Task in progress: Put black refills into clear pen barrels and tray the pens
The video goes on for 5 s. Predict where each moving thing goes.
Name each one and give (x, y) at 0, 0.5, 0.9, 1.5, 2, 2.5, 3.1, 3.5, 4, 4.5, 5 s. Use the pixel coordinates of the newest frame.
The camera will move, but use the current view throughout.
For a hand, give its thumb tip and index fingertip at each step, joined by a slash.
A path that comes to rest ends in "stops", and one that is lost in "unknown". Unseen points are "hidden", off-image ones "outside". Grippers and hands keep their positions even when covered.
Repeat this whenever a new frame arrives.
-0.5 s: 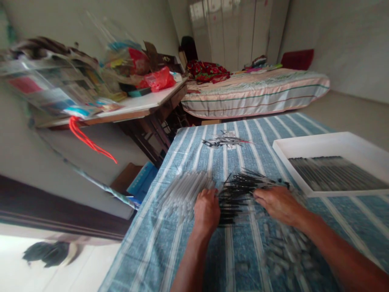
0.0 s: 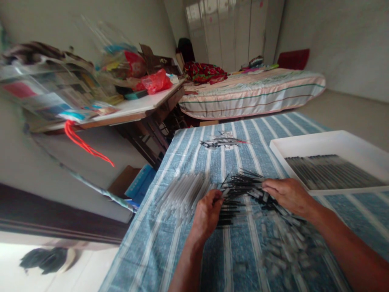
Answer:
clear pen barrel: (218, 195) (220, 197) (221, 198) (229, 207) (230, 197) (237, 205) (242, 214) (243, 215) (244, 216) (244, 217) (244, 213)
black pen refill: (246, 187) (248, 189) (248, 191) (247, 202) hidden hidden hidden hidden hidden hidden hidden
left hand: (221, 200)/(224, 197) (222, 203)/(225, 201) (223, 205)/(227, 204) (231, 214)/(234, 216) (231, 203)/(232, 202) (239, 211)/(241, 205) (247, 220)/(254, 216) (247, 222)/(254, 222) (247, 222)/(252, 226) (245, 222)/(252, 227) (244, 219)/(251, 223)
right hand: (265, 188)/(265, 192) (267, 188)/(267, 194) (267, 189)/(268, 196) (261, 197)/(265, 206) (264, 199)/(264, 203) (261, 207)/(259, 210) (255, 212)/(255, 211) (255, 212)/(255, 212) (254, 215)/(255, 217) (252, 214)/(254, 218) (252, 212)/(251, 209)

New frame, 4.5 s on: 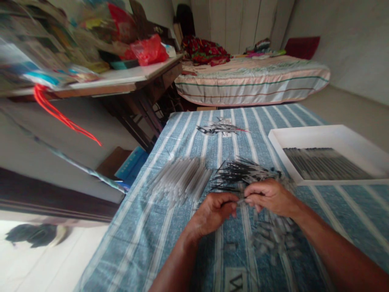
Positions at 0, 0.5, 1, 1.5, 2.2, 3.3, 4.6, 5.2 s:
clear pen barrel: (237, 202) (237, 199) (238, 199) (238, 199) (238, 200) (219, 193) (217, 192) (241, 170)
left hand: (237, 207)/(244, 212) (237, 204)/(243, 208) (238, 205)/(243, 208) (237, 206)/(243, 210) (237, 206)/(243, 208) (223, 186)/(219, 188) (217, 183)/(214, 186) (230, 186)/(226, 181)
right hand: (244, 199)/(246, 203) (245, 198)/(244, 195) (243, 196)/(251, 205) (243, 195)/(252, 205) (242, 198)/(250, 204) (247, 213)/(246, 218) (234, 203)/(237, 210) (255, 179)/(257, 186)

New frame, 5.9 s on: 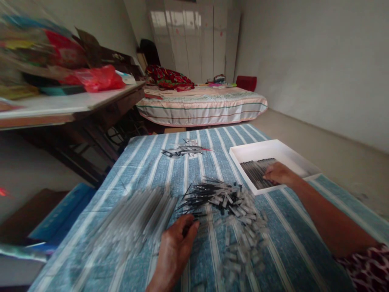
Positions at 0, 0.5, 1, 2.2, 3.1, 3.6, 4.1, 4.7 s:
clear pen barrel: hidden hidden hidden hidden hidden (155, 213) (172, 211) (183, 216)
black pen refill: hidden hidden hidden (200, 226) (213, 206) (213, 201) (216, 198) (214, 202)
left hand: (196, 223)/(197, 221) (196, 224)/(197, 222) (189, 225)/(192, 224) (184, 230)/(187, 234) (164, 217)/(163, 216) (160, 218)/(164, 217) (176, 216)/(180, 210) (188, 222)/(193, 216)
right hand: (264, 177)/(266, 180) (262, 175)/(271, 182) (257, 173)/(267, 182) (213, 228)/(215, 234) (225, 205)/(228, 211) (225, 200)/(229, 208) (231, 194)/(234, 203) (231, 199)/(236, 207)

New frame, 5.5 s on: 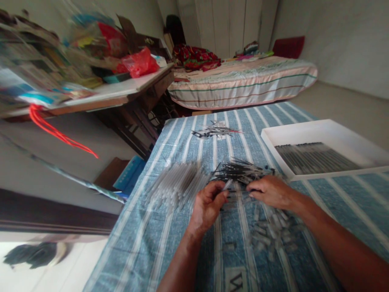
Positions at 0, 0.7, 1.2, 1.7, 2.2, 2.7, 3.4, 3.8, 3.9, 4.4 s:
clear pen barrel: (226, 187) (228, 191) (230, 194) (231, 195) (235, 200) (236, 202) stops
left hand: (228, 193)/(228, 191) (231, 196)/(235, 192) (234, 200)/(239, 199) (235, 202)/(241, 201) (238, 205)/(243, 207) (240, 208)/(243, 213) (239, 210)/(238, 220) (239, 210)/(236, 221) (239, 210)/(238, 220) (239, 208)/(239, 218)
right hand: (252, 195)/(248, 196) (253, 193)/(251, 196) (250, 197)/(248, 200) (243, 199)/(242, 193) (244, 198)/(243, 197) (243, 201)/(243, 202) (243, 205)/(243, 202) (242, 202)/(251, 209) (242, 201)/(251, 209) (242, 200)/(249, 206)

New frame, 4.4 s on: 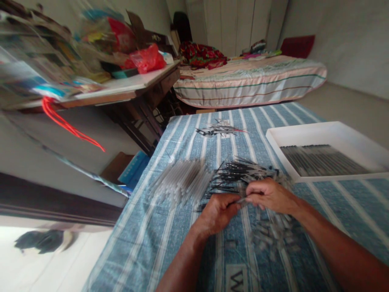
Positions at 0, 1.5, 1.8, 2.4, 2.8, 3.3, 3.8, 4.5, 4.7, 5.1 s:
clear pen barrel: (240, 201) (239, 196) (231, 189) (216, 191) (217, 190) (219, 189) (217, 187) (224, 186) (243, 167) (306, 145)
left hand: (242, 206)/(241, 216) (238, 201)/(242, 203) (231, 193)/(232, 193) (216, 181)/(212, 183) (213, 180)/(208, 182) (216, 181)/(215, 186) (217, 180)/(214, 183) (231, 182)/(229, 186) (229, 181)/(227, 179) (238, 187)/(234, 186)
right hand: (245, 198)/(252, 204) (244, 192)/(253, 202) (251, 188)/(253, 194) (248, 202)/(250, 208) (240, 207)/(242, 212) (236, 204)/(237, 208) (236, 196)/(240, 204) (234, 196)/(236, 201) (256, 178)/(256, 182) (313, 155)/(312, 157)

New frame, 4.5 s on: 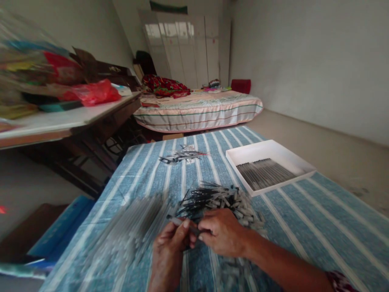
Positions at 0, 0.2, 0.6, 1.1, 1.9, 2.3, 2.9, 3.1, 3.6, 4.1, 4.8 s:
clear pen barrel: (187, 227) (206, 198) (258, 164) (259, 170) (259, 171) hidden hidden hidden hidden hidden hidden
clear pen barrel: hidden hidden hidden hidden hidden hidden hidden hidden (159, 218) (166, 218) (172, 225)
black pen refill: hidden hidden hidden hidden hidden hidden hidden hidden hidden (197, 221) (207, 214)
left hand: (192, 221)/(192, 226) (190, 221)/(190, 217) (201, 224)/(199, 223) (203, 226)/(202, 226) (204, 229)/(204, 231) (198, 225)/(197, 225) (167, 226)/(168, 223) (170, 228)/(170, 229) (164, 224)/(166, 223) (170, 221)/(171, 211) (176, 227)/(180, 220)
right hand: (200, 236)/(203, 242) (219, 208)/(221, 212) (264, 172)/(264, 174) (261, 175)/(265, 180) (261, 173)/(266, 180) (262, 167)/(265, 173) (221, 216)/(224, 221) (220, 217)/(223, 223) (221, 215)/(224, 219) (209, 223)/(213, 227) (219, 215)/(224, 221)

